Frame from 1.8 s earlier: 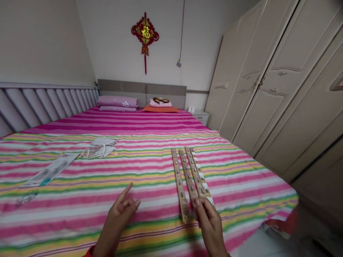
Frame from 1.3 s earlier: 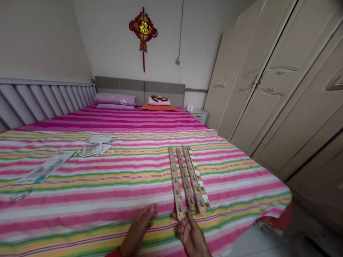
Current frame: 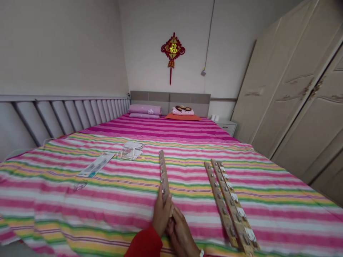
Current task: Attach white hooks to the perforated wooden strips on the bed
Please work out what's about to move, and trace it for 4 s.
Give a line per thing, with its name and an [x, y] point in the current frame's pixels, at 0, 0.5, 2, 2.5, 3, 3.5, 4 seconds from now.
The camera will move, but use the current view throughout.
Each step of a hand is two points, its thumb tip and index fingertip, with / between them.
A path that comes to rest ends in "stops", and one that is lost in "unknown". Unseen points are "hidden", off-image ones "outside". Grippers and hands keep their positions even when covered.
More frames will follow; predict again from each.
perforated wooden strip: [164, 178] [158, 179] [157, 191] [156, 194] [166, 190] stops
left hand: [171, 193]/[164, 184] [155, 179]/[155, 178] [155, 162]/[146, 159] [142, 158]/[147, 164] [159, 172]/[157, 167] [169, 191]/[167, 180] [169, 191]/[167, 180]
right hand: [170, 206]/[166, 205] [161, 198]/[158, 204] unknown

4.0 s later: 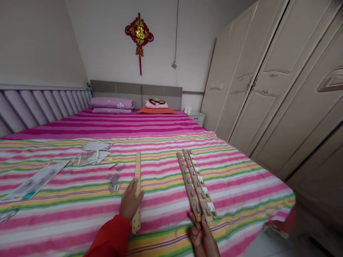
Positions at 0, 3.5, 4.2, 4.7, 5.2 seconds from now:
perforated wooden strip: [188, 183] [130, 189] [138, 187] [145, 184] [144, 183]
left hand: [141, 190]/[138, 178] [114, 154]/[116, 160] [106, 160]/[109, 163] [136, 175]/[138, 168] [147, 191]/[146, 178]

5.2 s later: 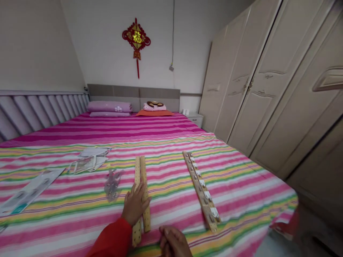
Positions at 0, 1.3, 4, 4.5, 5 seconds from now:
perforated wooden strip: [198, 187] [195, 189] [132, 200] [142, 197] [153, 194]
left hand: [147, 198]/[147, 184] [147, 197]/[145, 184] [113, 163]/[115, 171] [120, 170]/[118, 166] [155, 197]/[153, 181]
right hand: [167, 227]/[160, 231] [211, 229]/[204, 229] unknown

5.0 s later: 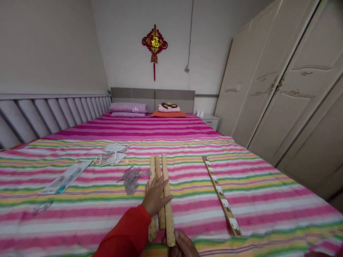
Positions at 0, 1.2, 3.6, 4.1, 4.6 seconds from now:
perforated wooden strip: [219, 191] [192, 182] [148, 194] hidden hidden
left hand: [169, 196]/[168, 180] [169, 198]/[167, 187] [132, 156]/[134, 164] [136, 160]/[138, 162] [147, 173]/[148, 168]
right hand: [174, 230]/[167, 236] [205, 217]/[202, 213] unknown

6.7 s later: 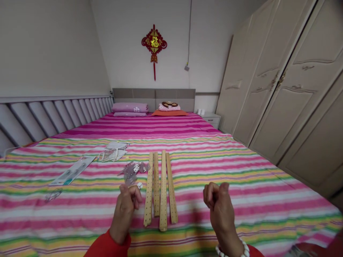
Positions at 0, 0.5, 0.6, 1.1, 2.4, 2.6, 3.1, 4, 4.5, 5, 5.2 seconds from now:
small white hook: [140, 186] [140, 186] [140, 186] [140, 188] [175, 210] [174, 208] [174, 207] [173, 210] stops
left hand: [123, 185]/[139, 204] [139, 185]/[140, 193] [139, 187]/[141, 186] [141, 185]/[142, 186] [174, 211]/[170, 211] [174, 208]/[170, 207] [174, 208]/[170, 210] [172, 220]/[174, 221] [169, 218]/[172, 211] stops
right hand: [226, 183]/[212, 202] [199, 182]/[198, 203] [194, 185]/[195, 207] [186, 197]/[188, 215] [177, 209]/[175, 207] [177, 209]/[176, 207] [177, 209]/[177, 203] [173, 203]/[170, 204] [178, 203]/[179, 217] [175, 202]/[178, 215] [174, 203]/[178, 214]

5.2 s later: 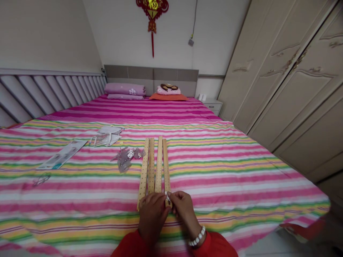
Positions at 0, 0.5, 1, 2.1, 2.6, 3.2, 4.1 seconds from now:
left hand: [165, 204]/[168, 197] [166, 203]/[168, 198] [158, 189]/[164, 183] [159, 179]/[164, 174] [159, 202]/[168, 194] [160, 203]/[168, 193] [163, 207]/[170, 192]
right hand: [168, 190]/[172, 200] [168, 192]/[172, 199] [169, 191]/[172, 200] [168, 189]/[171, 200] [167, 189]/[171, 199] [170, 191]/[171, 202] [168, 207]/[166, 195]

